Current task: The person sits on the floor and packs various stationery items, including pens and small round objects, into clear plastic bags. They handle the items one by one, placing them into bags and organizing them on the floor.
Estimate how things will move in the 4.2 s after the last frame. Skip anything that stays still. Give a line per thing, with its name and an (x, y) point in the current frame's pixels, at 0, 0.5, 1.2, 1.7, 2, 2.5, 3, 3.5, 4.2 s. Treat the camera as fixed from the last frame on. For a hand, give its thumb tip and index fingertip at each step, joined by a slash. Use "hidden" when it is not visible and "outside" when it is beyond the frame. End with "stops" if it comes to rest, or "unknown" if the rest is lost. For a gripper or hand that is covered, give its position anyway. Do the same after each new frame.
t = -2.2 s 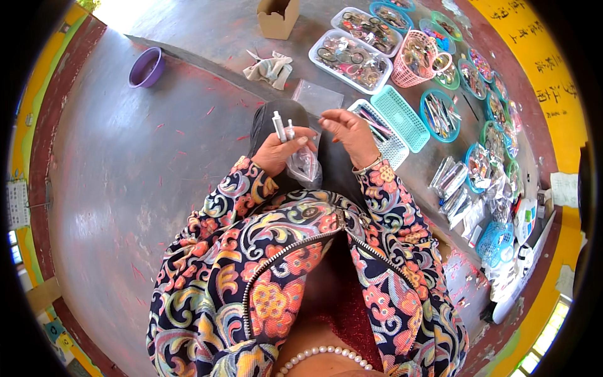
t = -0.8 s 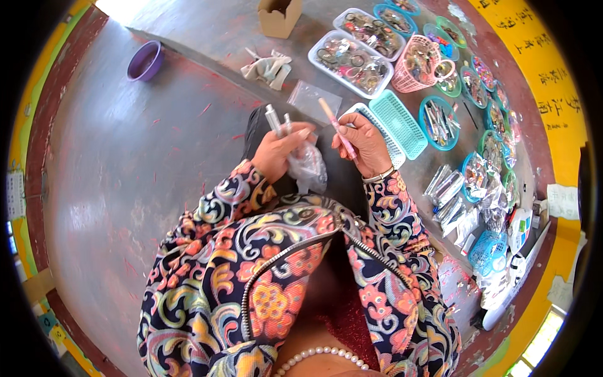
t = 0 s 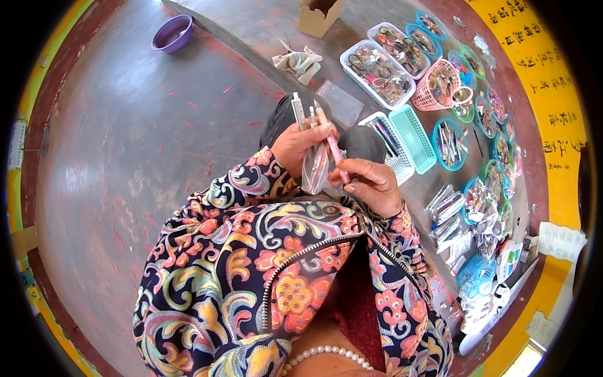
clear plastic zip bag: (316, 170) (313, 168) (323, 173) (321, 167) (322, 168) (324, 170) (329, 173) (326, 164) (319, 167)
pink pen: (333, 145) (329, 144) (332, 140) (397, 147) (385, 142) hidden hidden hidden hidden
slim white pen: (313, 121) (308, 119) (316, 128) (315, 132) (315, 133) (323, 137) (339, 140) (360, 135) (335, 141)
white click pen: (300, 113) (295, 110) (304, 121) (306, 123) (307, 124) (316, 129) (331, 135) (313, 121) (303, 125)
left hand: (325, 126)/(331, 134) (322, 123)/(328, 132) (329, 134)/(333, 137) (322, 139)/(329, 137) (324, 141)/(334, 140) (331, 147)/(340, 146) (340, 155)/(345, 161) (333, 140)/(341, 128) (327, 141)/(330, 135)
right hand: (346, 187)/(338, 164) (342, 195)/(338, 160) (342, 172)/(339, 164) (397, 159)/(398, 160) (393, 156)/(395, 159) (383, 131)/(382, 129) (351, 131)/(347, 128) (394, 132)/(389, 130) (351, 141)/(341, 152)

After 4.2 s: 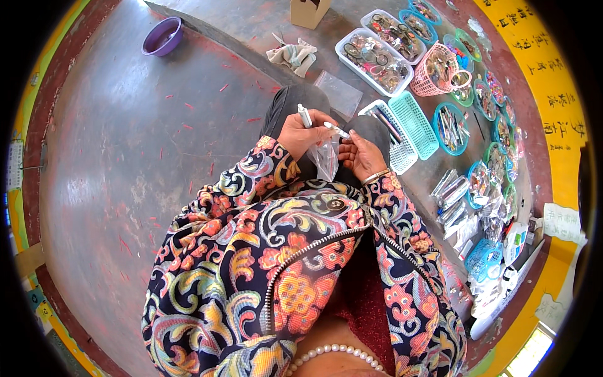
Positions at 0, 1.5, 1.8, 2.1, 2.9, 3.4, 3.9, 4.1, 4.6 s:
clear plastic zip bag: (324, 158) (329, 160) (333, 168) (327, 162) (324, 170) (325, 158) (325, 148) (328, 143) (335, 130)
white click pen: (305, 117) (334, 119) (355, 125) (378, 124) (337, 140) (373, 116) (389, 141) hidden hidden
left hand: (330, 131)/(333, 125) (335, 132)/(346, 128) (341, 145)/(351, 142) (336, 136)/(347, 132) (337, 144)/(345, 134) (330, 131)/(336, 119) (312, 113)/(325, 108) (312, 114)/(327, 105) (314, 111)/(325, 102)
right hand: (354, 131)/(345, 142) (377, 112)/(372, 108) (372, 114)/(366, 113) (411, 118)/(404, 114) (347, 134)/(337, 143) (401, 122)/(396, 125) (403, 149)/(401, 149) (403, 142)/(399, 142) (351, 135)/(356, 117)

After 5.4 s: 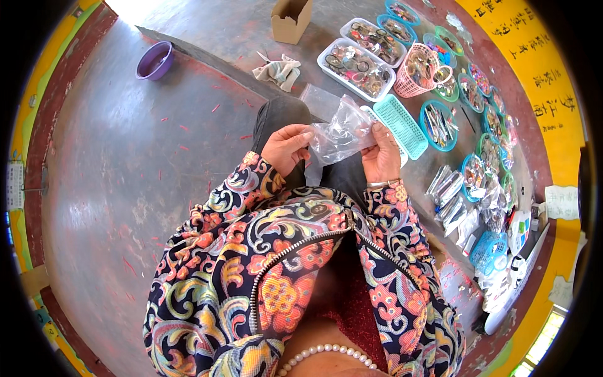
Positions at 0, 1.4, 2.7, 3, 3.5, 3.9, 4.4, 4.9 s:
clear plastic zip bag: (341, 134) (354, 128) (334, 138) (336, 143) (347, 136) (327, 138) (338, 149) (329, 96)
left hand: (306, 134)/(311, 129) (313, 141)/(315, 147) (303, 121)/(310, 124) (327, 147)/(329, 138) (313, 138)/(317, 135) (302, 129)/(305, 127) (310, 151)/(312, 142) (293, 128)/(292, 124)
right hand: (380, 126)/(375, 123) (390, 128)/(386, 130) (378, 127)/(386, 118) (343, 136)/(346, 128) (374, 119)/(375, 119) (367, 135)/(377, 119) (360, 137)/(361, 134) (367, 95)/(364, 96)

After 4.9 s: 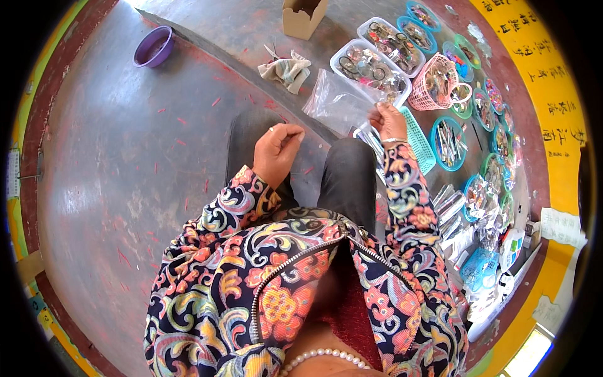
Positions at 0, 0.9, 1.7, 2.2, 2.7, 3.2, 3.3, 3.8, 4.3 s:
clear plastic zip bag: (341, 102) (333, 110) stops
left hand: (300, 137)/(299, 133) (319, 155)/(322, 151) (320, 158)/(323, 154) (323, 160)/(326, 154) (317, 158)/(320, 154) (320, 145)/(316, 153) (324, 144)/(323, 147) (315, 143)/(315, 140) (317, 142)/(317, 139)
right hand: (380, 104)/(377, 105) (354, 112)/(352, 111) (346, 116)/(343, 114) (339, 113)/(342, 104) (327, 120)/(322, 107) (431, 193)/(440, 200) (437, 203)/(444, 215) (439, 204)/(450, 217) (447, 208)/(444, 211)

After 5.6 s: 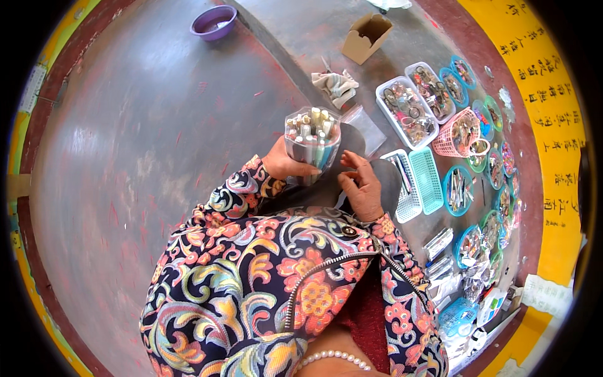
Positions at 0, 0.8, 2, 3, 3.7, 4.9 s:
clear bag full of pens: (312, 138) (334, 171) (329, 165) (338, 180) (340, 184) (343, 177)
left hand: (317, 173)/(326, 135) (330, 205)/(339, 141) (331, 189)/(333, 150) (334, 208)/(345, 153) (333, 210)/(348, 156) (342, 199)/(353, 152)
right hand: (340, 177)/(347, 152) (334, 194)/(343, 154) (332, 187)/(336, 162) (359, 175)/(359, 179) (360, 176)/(357, 175) (352, 192)/(355, 178)

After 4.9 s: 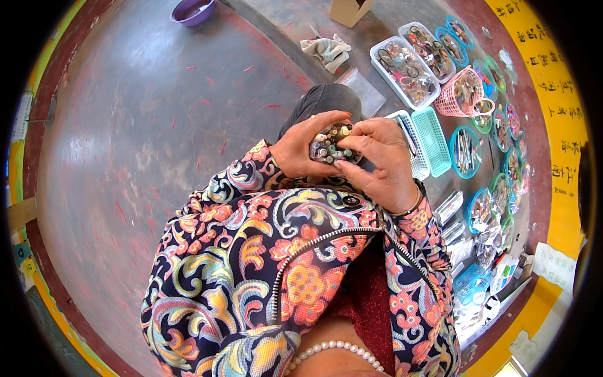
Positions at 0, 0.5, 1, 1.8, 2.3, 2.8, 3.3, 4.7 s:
clear bag full of pens: (333, 145) (338, 144) (331, 139) (329, 139) (330, 140) (322, 152) (318, 149) (321, 145)
white pen with pink tip: hidden (391, 154) (435, 115) (403, 139) hidden hidden hidden hidden
white pen with cream end: hidden hidden hidden hidden hidden (344, 143) (352, 140) (414, 103)
left hand: (338, 170)/(345, 115) (338, 173)/(347, 114) (332, 169)/(336, 113) (330, 171)/(336, 112) (332, 166)/(337, 113) (323, 179)/(339, 129) (319, 177)/(332, 123) (321, 173)/(330, 118)
right hand: (348, 161)/(349, 144) (433, 160)/(438, 146) (471, 144)/(465, 137) (415, 157)/(412, 157) (382, 140)/(378, 129) (355, 170)/(355, 164) (359, 168)/(358, 157) (433, 139)/(436, 133)

